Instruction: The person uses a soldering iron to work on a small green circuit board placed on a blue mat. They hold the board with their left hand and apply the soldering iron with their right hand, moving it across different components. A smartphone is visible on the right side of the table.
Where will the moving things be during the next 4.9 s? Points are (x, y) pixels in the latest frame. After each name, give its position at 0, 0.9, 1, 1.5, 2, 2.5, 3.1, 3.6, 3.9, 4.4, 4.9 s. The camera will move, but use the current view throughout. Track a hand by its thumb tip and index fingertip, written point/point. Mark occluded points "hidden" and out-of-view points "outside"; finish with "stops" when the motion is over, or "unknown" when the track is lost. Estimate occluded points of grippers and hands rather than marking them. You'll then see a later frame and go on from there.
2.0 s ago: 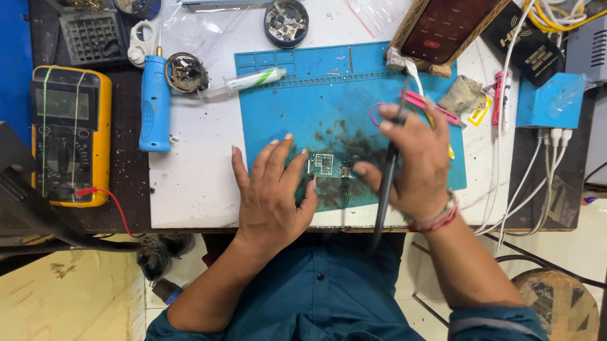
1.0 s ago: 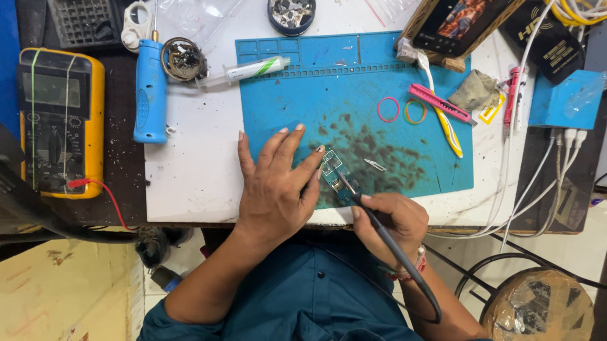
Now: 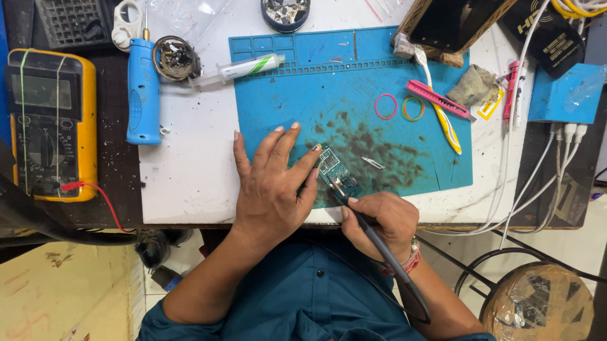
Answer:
black soldering iron: (372, 235) (374, 230) (373, 230) (374, 230) (384, 220) (387, 228) (375, 223) (370, 230) stops
small green circuit board: (335, 171) (335, 172) (335, 172) (335, 171) (333, 170) (318, 172) (316, 170) (315, 164) stops
left hand: (316, 174)/(317, 149) (316, 174)/(318, 149) (316, 174)/(318, 149) (316, 174)/(317, 148) (315, 178)/(307, 168) (330, 190)/(309, 149) (322, 190)/(308, 156) (319, 186)/(303, 156) stops
right hand: (346, 208)/(356, 200) (349, 203)/(359, 197) (350, 202)/(360, 196) (351, 200)/(360, 194) (359, 194)/(369, 181) (370, 205)/(378, 184) (357, 202)/(367, 189) (349, 206)/(359, 198) stops

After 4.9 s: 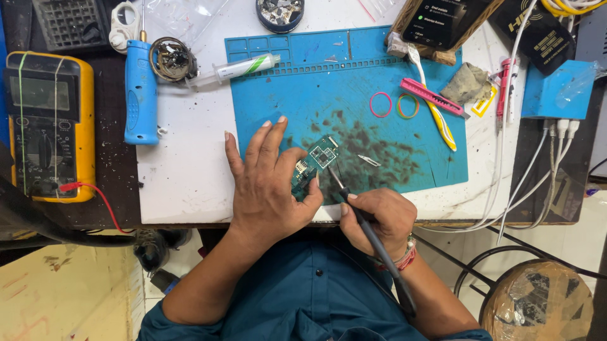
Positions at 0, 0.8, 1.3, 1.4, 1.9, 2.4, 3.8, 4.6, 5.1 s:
black soldering iron: (367, 228) (378, 221) (380, 215) (379, 217) (377, 217) (380, 210) stops
small green circuit board: (311, 162) (324, 150) stops
left hand: (316, 183)/(300, 155) (321, 172)/(310, 142) stops
right hand: (346, 205)/(354, 198) (358, 195)/(368, 187) (361, 192)/(371, 185) (359, 193)/(369, 185) (359, 192)/(368, 185) (363, 188)/(372, 182) stops

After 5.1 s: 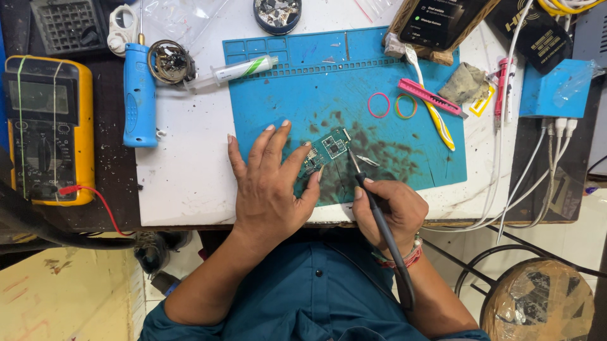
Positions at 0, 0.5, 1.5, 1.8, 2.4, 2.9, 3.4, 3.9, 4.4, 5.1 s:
black soldering iron: (377, 213) (375, 213) (403, 102) (405, 60) (401, 188) (388, 222) (384, 221) stops
left hand: (317, 177)/(305, 147) (317, 177)/(306, 148) (318, 178)/(306, 148) (317, 179)/(306, 148) (315, 181)/(311, 143) (311, 181)/(317, 155) (319, 188)/(322, 170) stops
right hand: (360, 189)/(369, 183) (358, 189)/(367, 182) (361, 110)/(405, 51) (368, 75)/outside (380, 174)/(384, 144) (364, 200)/(373, 191) (358, 198)/(365, 190) stops

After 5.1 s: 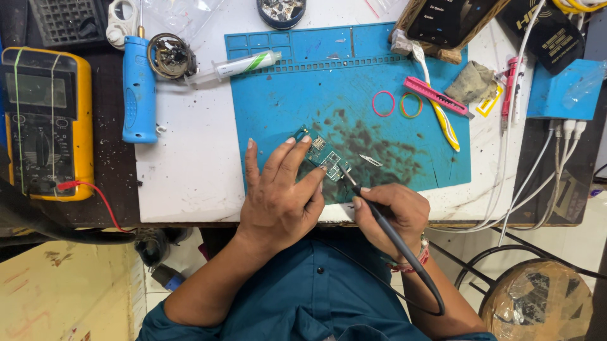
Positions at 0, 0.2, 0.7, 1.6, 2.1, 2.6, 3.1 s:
small green circuit board: (323, 156) (324, 156) (324, 156) (337, 148) stops
left hand: (319, 186)/(322, 169) (319, 186)/(322, 169) (319, 187)/(322, 169) (323, 185)/(312, 155) (323, 185)/(321, 171) stops
right hand: (358, 197)/(366, 190) (358, 196)/(367, 189) (357, 198)/(366, 191) (370, 200)/(372, 180) (353, 202)/(362, 193) stops

